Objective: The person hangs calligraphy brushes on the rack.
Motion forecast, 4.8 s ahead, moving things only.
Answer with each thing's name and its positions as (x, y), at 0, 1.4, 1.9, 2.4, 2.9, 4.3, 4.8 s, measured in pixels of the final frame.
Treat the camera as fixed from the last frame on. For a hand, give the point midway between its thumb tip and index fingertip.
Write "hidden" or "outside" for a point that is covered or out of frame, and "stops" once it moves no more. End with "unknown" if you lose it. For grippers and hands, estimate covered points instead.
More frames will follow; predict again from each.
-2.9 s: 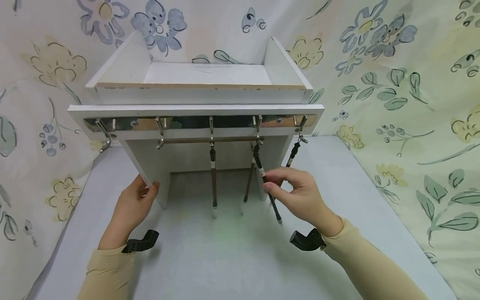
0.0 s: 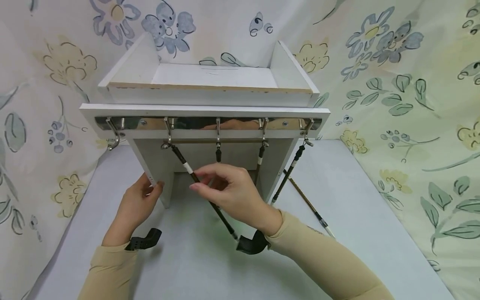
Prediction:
dark-handled calligraphy brush: (203, 190) (183, 188) (183, 185) stops
right hand: (194, 186) (179, 191) (182, 191) (221, 199) (273, 201) (304, 196) (305, 197)

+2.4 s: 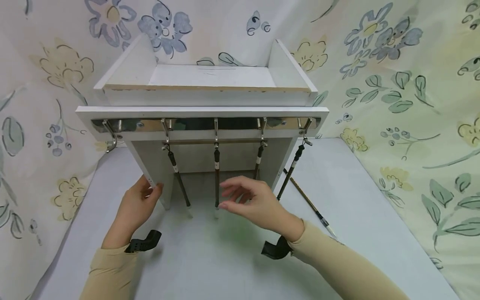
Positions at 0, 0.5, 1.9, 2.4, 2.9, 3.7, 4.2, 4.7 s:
brown-handled calligraphy brush: (309, 203) hidden (307, 199) (308, 200) (308, 200) (321, 186) (326, 172) (326, 172)
right hand: (220, 199) (273, 200) (305, 195) (305, 196) (305, 197) (318, 182) (324, 177) (322, 177)

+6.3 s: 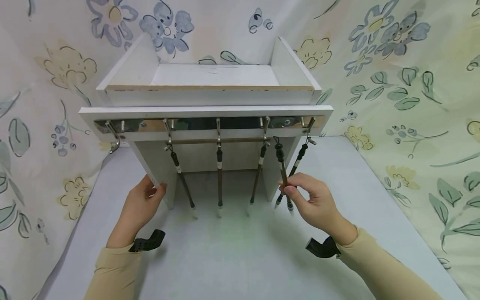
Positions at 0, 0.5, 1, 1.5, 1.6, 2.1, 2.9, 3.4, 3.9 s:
brown-handled calligraphy brush: (285, 181) (252, 192) (223, 193) (194, 193) (189, 192) (168, 192) (168, 190) (168, 190) (171, 193)
right hand: (282, 189) (252, 201) (225, 204) (200, 206) (195, 205) (176, 204) stops

